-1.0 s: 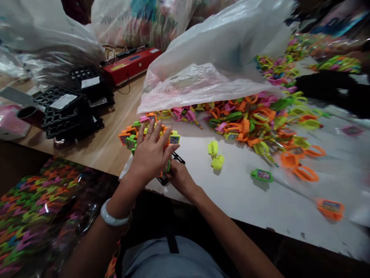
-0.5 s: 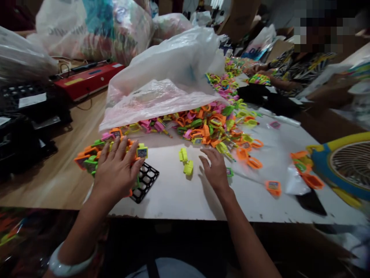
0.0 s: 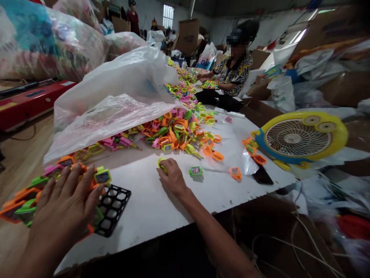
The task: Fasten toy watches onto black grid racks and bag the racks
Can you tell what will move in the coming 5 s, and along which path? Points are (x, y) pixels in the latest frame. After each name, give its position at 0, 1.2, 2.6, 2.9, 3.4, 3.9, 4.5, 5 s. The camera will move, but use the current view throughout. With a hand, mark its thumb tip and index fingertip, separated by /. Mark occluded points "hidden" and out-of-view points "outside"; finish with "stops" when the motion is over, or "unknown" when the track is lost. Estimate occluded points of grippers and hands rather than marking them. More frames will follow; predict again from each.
black grid rack with toy watches: (72, 199) (73, 202) (84, 200) (80, 201) (79, 200) (83, 201) (81, 203) (80, 204)
yellow toy watch: (162, 164) (209, 168) stops
yellow toy watch: hidden hidden (158, 155) (121, 191) (111, 205) stops
orange toy watch: hidden hidden (133, 165) (133, 165) (133, 165) (133, 165) (143, 166) (128, 160)
left hand: (95, 195)/(95, 167) (104, 186)/(96, 167) (109, 177)/(108, 161) (109, 178)/(107, 161) (112, 180)/(107, 162) (113, 181)/(112, 164) (111, 181)/(110, 165) (114, 183)/(107, 165)
right hand: (158, 168)/(158, 167) (167, 141)/(170, 129) (150, 167)/(154, 165) (112, 207)/(115, 204) (117, 209)/(108, 209) (137, 157)/(130, 156) (151, 156)/(143, 154) (138, 164)/(137, 160)

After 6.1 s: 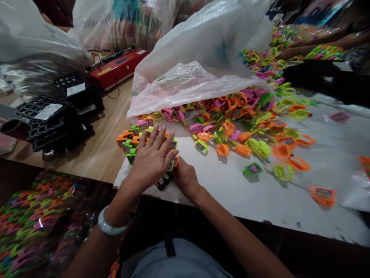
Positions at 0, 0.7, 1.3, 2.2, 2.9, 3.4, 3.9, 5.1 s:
orange toy watch: hidden (216, 124) (180, 156) hidden hidden hidden hidden hidden
yellow toy watch: (201, 146) (201, 146) (201, 146) (199, 144) (169, 169) (161, 178) (160, 180) hidden
pink toy watch: (196, 127) (196, 127) (196, 127) (196, 127) (196, 127) (196, 127) (195, 136) (175, 169)
left hand: (176, 151)/(173, 132) (180, 150)/(178, 133) (177, 150)/(180, 135) (182, 155)/(180, 147) (170, 148)/(171, 134) (175, 152)/(172, 136) (171, 151)/(170, 135) (172, 156)/(174, 139)
right hand: (171, 166)/(167, 162) (207, 141)/(208, 140) (177, 159)/(172, 160) (197, 140)/(188, 139) (161, 179)/(164, 175) (161, 182)/(157, 178) (198, 131)/(196, 132) (169, 173)/(164, 173)

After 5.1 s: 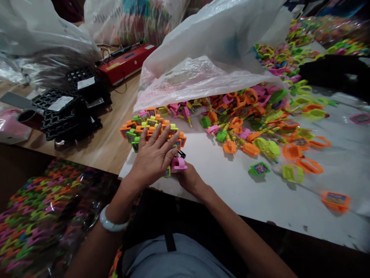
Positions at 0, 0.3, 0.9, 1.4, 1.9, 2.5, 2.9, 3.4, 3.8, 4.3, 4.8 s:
pink toy watch: (213, 130) (213, 130) (205, 145) (200, 153) (194, 151) (180, 158) (179, 158) (179, 158) (179, 158) hidden hidden
green toy watch: (206, 121) (206, 121) (206, 121) (206, 121) (206, 121) (206, 121) (209, 123) (206, 142) (189, 150) hidden hidden
green toy watch: (221, 136) (221, 136) (221, 136) (221, 136) (221, 136) (221, 136) (221, 136) (221, 136) (221, 136) (220, 142) (219, 148)
left hand: (176, 150)/(179, 133) (179, 152)/(178, 133) (175, 149)/(178, 134) (175, 149)/(178, 134) (177, 151)/(182, 135) (184, 154)/(185, 137) (182, 151)/(185, 134) (182, 158)/(183, 140) (176, 155)/(180, 139) (183, 142)/(186, 131) (183, 144)/(187, 134)
right hand: (172, 168)/(167, 167) (170, 171)/(163, 169) (201, 137)/(206, 137) (211, 140)/(206, 139) (179, 163)/(182, 161) (176, 166)/(170, 165) (199, 129)/(206, 133) (184, 154)/(185, 153) (178, 159)/(174, 155) (208, 147)/(207, 144) (212, 166)/(207, 164)

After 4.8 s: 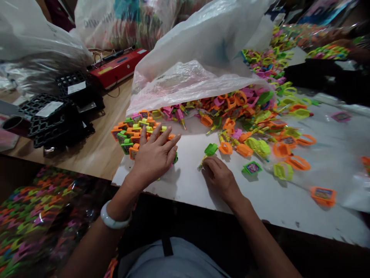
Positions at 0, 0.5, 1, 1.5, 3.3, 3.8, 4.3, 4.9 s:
black grid rack with toy watches: (145, 144) (144, 143) (144, 142) (145, 142) (187, 153) stops
green toy watch: (211, 150) (209, 149) (187, 143) (180, 149) hidden hidden hidden hidden
clear plastic bag: hidden hidden hidden hidden (359, 160) (319, 158) (320, 152) outside
left hand: (176, 147)/(180, 136) (176, 147)/(179, 137) (176, 147)/(180, 136) (181, 155)/(188, 144) unknown
right hand: (207, 167)/(201, 166) (208, 163)/(216, 161) (177, 155)/(177, 151) (176, 158)/(171, 155) (311, 153)/(302, 149) (306, 155)/(306, 158) (312, 150)/(321, 157) outside

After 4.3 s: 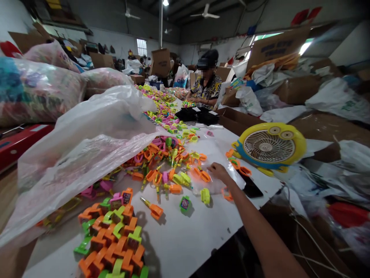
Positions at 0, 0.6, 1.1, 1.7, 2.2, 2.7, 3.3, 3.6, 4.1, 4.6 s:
clear plastic bag: (209, 168) (194, 164) (118, 221) (97, 276) outside (83, 277) (93, 262) (67, 211) (85, 139) (93, 178)
right hand: (207, 167)/(212, 170) (198, 142)/(201, 147) (133, 181)/(146, 184) (114, 240)/(119, 217) (106, 250)/(117, 238) (109, 215)/(119, 207) (126, 195)/(113, 184) (118, 175)/(123, 158) (139, 125)/(135, 122) (135, 192)/(132, 182)

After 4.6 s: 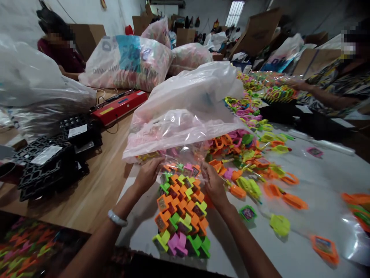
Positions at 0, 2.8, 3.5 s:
black grid rack with toy watches: (182, 210) (183, 266) (189, 266)
clear plastic bag: (182, 143) (174, 193) (179, 199)
left hand: (161, 165)/(166, 159) (159, 219)/(160, 219) (161, 231)/(163, 234)

